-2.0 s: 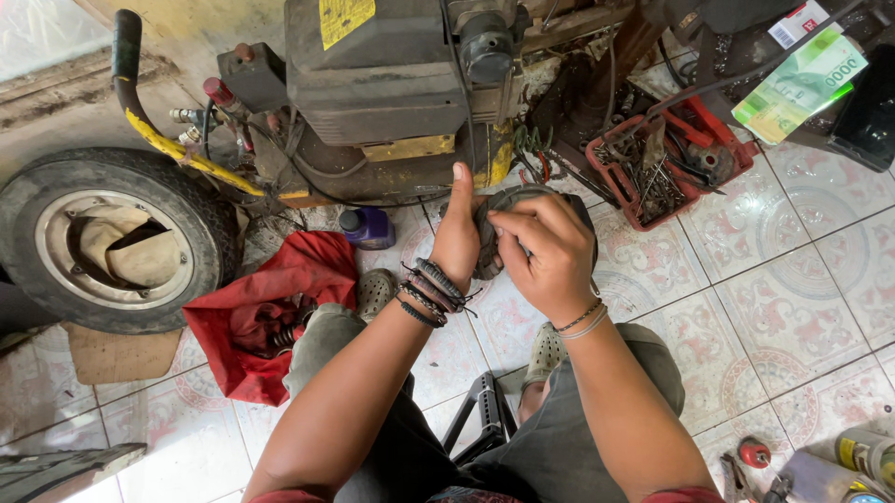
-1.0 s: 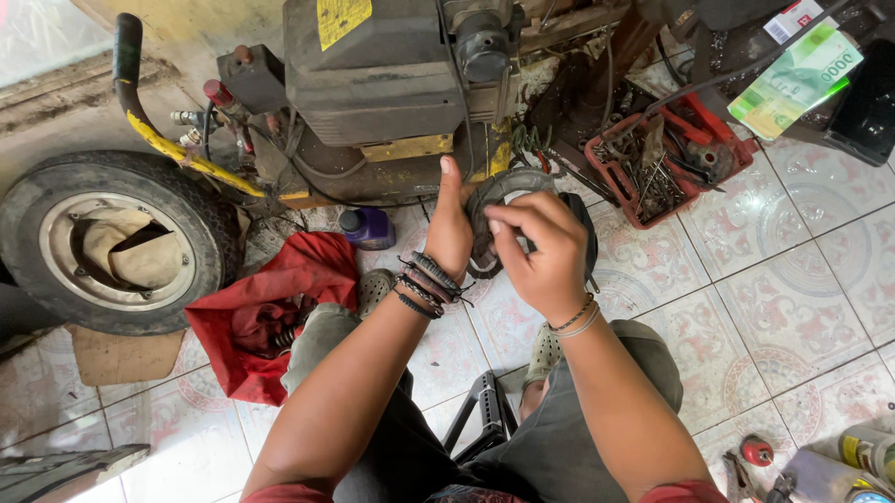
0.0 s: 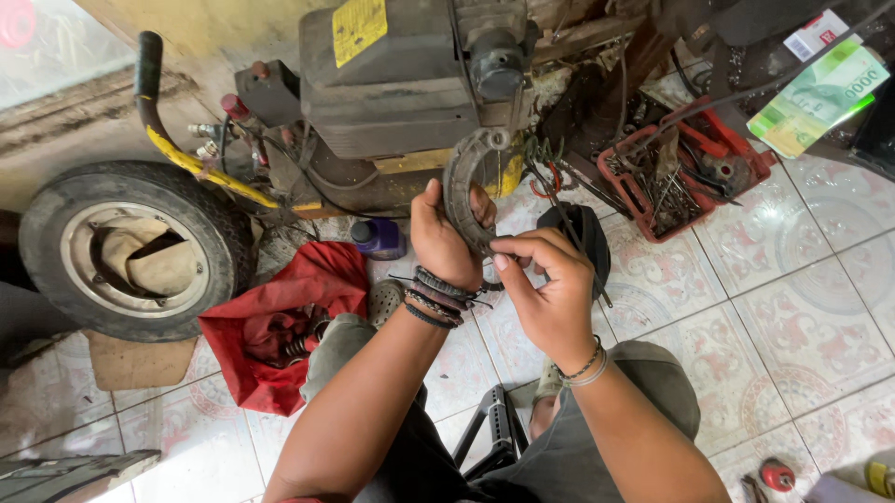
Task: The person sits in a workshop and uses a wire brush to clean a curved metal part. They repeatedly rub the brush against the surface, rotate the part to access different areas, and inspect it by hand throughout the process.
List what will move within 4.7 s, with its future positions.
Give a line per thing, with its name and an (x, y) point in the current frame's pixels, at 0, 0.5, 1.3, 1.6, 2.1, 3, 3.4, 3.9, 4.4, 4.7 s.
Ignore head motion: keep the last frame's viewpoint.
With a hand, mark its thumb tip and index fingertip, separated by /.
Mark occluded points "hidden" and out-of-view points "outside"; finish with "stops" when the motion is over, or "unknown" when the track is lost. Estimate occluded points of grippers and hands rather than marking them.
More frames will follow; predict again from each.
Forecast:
curved metal brake shoe: (457, 189) (466, 193) (454, 193) (460, 194) (477, 202) (475, 201) (477, 203) (484, 202) stops
left hand: (435, 189)/(475, 218) (440, 189)/(482, 223) (431, 186)/(470, 213) (436, 193)/(475, 220) (454, 198)/(488, 225) (451, 202)/(491, 230) (454, 204)/(493, 233) (465, 208)/(504, 238) stops
right hand: (500, 258)/(496, 252) (503, 264)/(494, 262) (526, 246)/(518, 220) (492, 260)/(485, 242) (494, 261)/(491, 258) (493, 266)/(495, 267) (493, 267)/(495, 268) (497, 262)/(498, 263) stops

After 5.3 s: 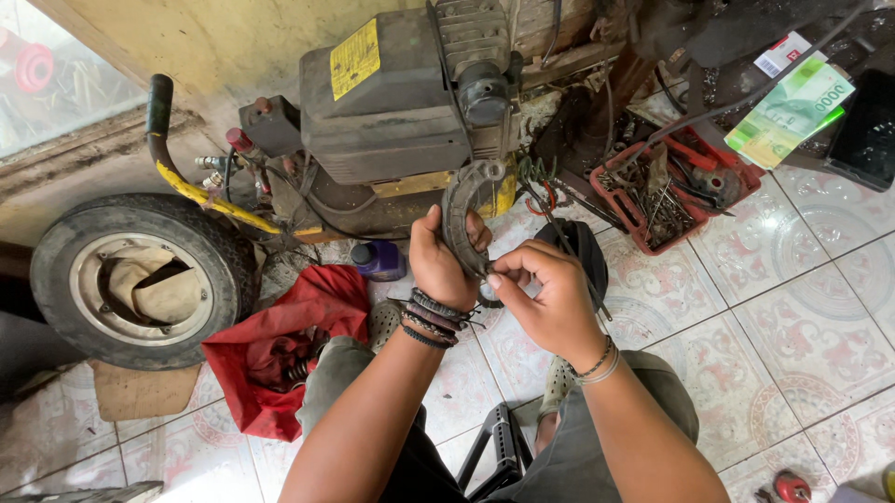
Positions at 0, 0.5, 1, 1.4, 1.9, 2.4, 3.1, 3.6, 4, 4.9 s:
curved metal brake shoe: (454, 219) (470, 220) (489, 224) (481, 221) (497, 227) (478, 219) (480, 218) (477, 221) (485, 220) (470, 212)
left hand: (433, 212)/(470, 238) (445, 224)/(483, 246) (474, 235)/(507, 257) (462, 230)/(496, 248) (464, 245)/(479, 242) (456, 230)/(490, 247) (460, 221)/(495, 246) (458, 229)/(493, 249) (471, 233)/(498, 248) (452, 218)/(492, 224)
right hand: (493, 282)/(495, 283) (496, 283)/(495, 285) (500, 274)/(500, 274) (498, 277)/(497, 275) (503, 270)/(501, 270) (500, 278)/(497, 278) (504, 281)/(502, 281) (501, 282)/(500, 283) (500, 273)/(498, 275) (510, 268)/(510, 268)

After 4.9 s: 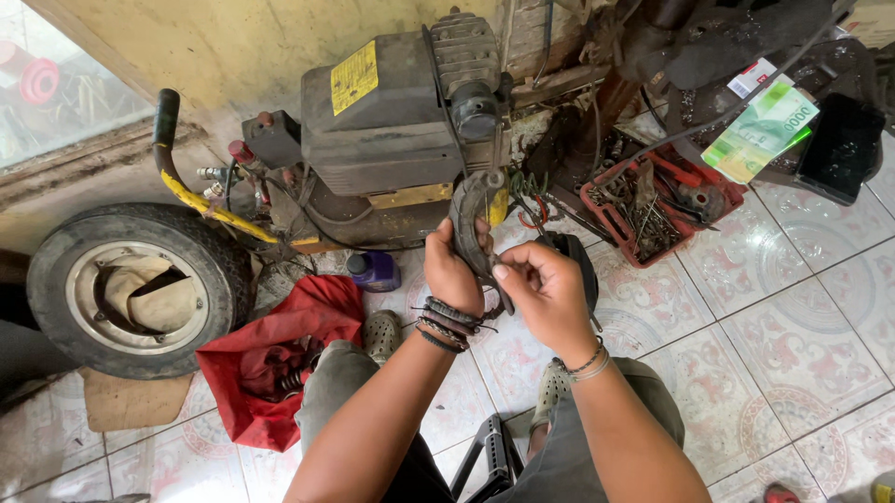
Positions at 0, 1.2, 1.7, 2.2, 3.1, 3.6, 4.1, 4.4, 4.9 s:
small thin wire brush: hidden hidden hidden hidden (511, 284) hidden hidden hidden (512, 249)
left hand: (446, 229)/(484, 235) (449, 231)/(482, 258) (443, 234)/(475, 254) (452, 237)/(485, 256) (422, 219)/(467, 246) (439, 225)/(475, 255) (444, 234)/(482, 257) (446, 235)/(484, 258) (427, 216)/(466, 233)

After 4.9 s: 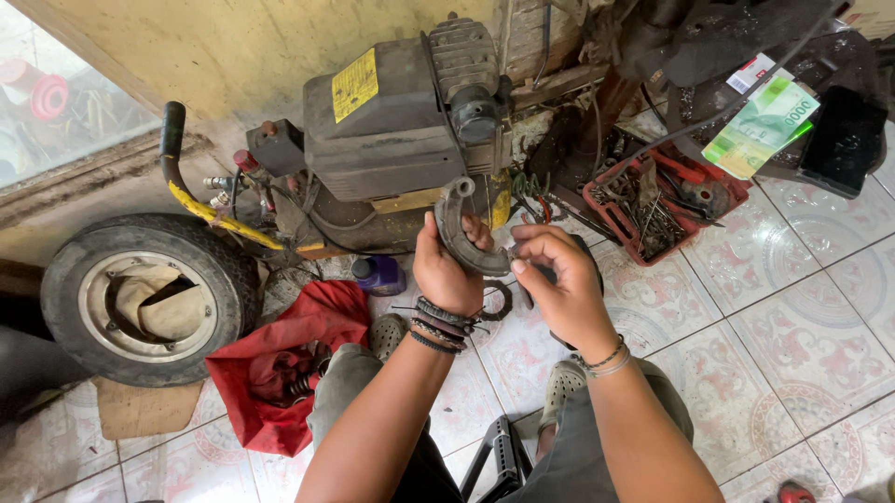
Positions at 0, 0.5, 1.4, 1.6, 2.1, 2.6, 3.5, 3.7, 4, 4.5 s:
curved metal brake shoe: (454, 238) (457, 249) (466, 248) (474, 246) (468, 248) (475, 249) (493, 250) (478, 256) (469, 254) (494, 278)
small thin wire brush: (515, 251) (518, 262) (512, 281) hidden hidden hidden hidden (546, 264) (541, 262) (554, 273)
left hand: (429, 220)/(468, 236) (431, 221)/(466, 243) (442, 227)/(476, 258) (451, 231)/(483, 262) (443, 237)/(474, 262) (451, 236)/(481, 259) (469, 239)/(483, 225) (449, 219)/(484, 247) (439, 212)/(472, 240) (458, 236)/(511, 266)
right hand: (516, 270)/(519, 270) (521, 283)/(526, 284) (495, 291)/(500, 289) (490, 284)/(497, 283) (485, 286)/(493, 286) (490, 289)/(498, 287) (510, 265)/(512, 270) (553, 245)/(555, 249) (557, 243)/(552, 245) (575, 257)/(564, 262)

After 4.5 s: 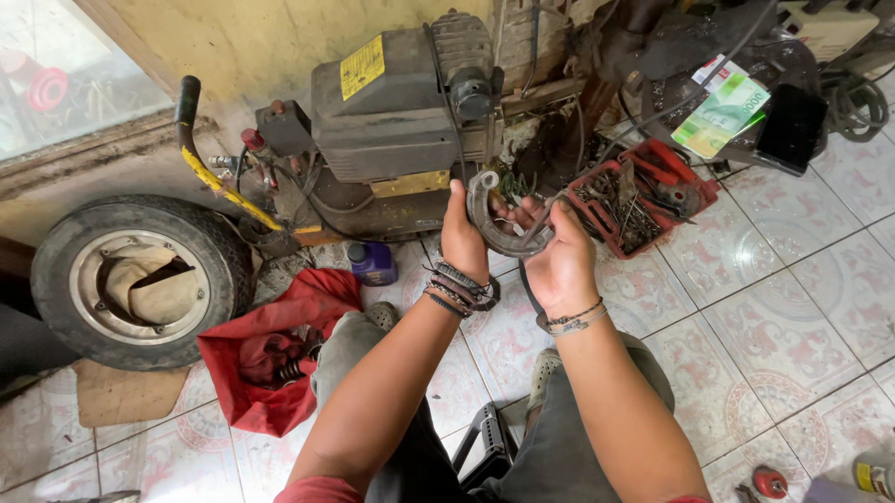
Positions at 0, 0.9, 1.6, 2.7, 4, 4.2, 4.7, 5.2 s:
curved metal brake shoe: (488, 228) (461, 294) (454, 283) (466, 280) (452, 285) (447, 282) stops
small thin wire brush: (540, 224) (500, 317) (480, 323) hidden (495, 319) (493, 320) (488, 320) hidden
left hand: (458, 190)/(503, 218) (445, 278)/(476, 301) (437, 275)/(467, 295) (453, 278)/(478, 298) (435, 276)/(464, 293) stops
right hand: (557, 209)/(548, 214) (507, 330)/(509, 324) (490, 331)/(488, 327) (488, 331)/(487, 328) (498, 328)/(498, 326) (490, 328)/(492, 326) (485, 325)/(484, 325) (471, 317)/(473, 316)

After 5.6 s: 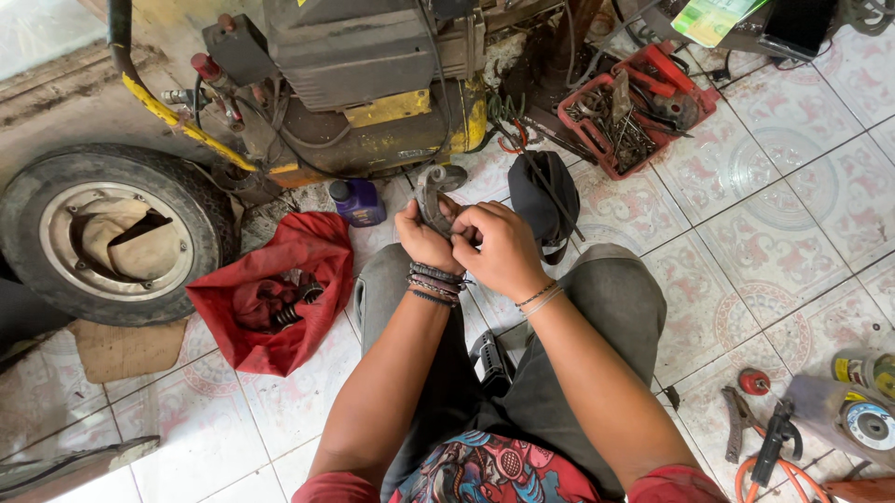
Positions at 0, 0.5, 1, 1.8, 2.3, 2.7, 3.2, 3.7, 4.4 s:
right hand: (456, 242)/(461, 239) (459, 243)/(462, 236) (486, 246)/(488, 246) (473, 254)/(472, 254) (469, 251)/(469, 251) (470, 252)/(471, 253) (458, 251)/(460, 250) (461, 253)/(462, 251) (459, 248)/(459, 244)

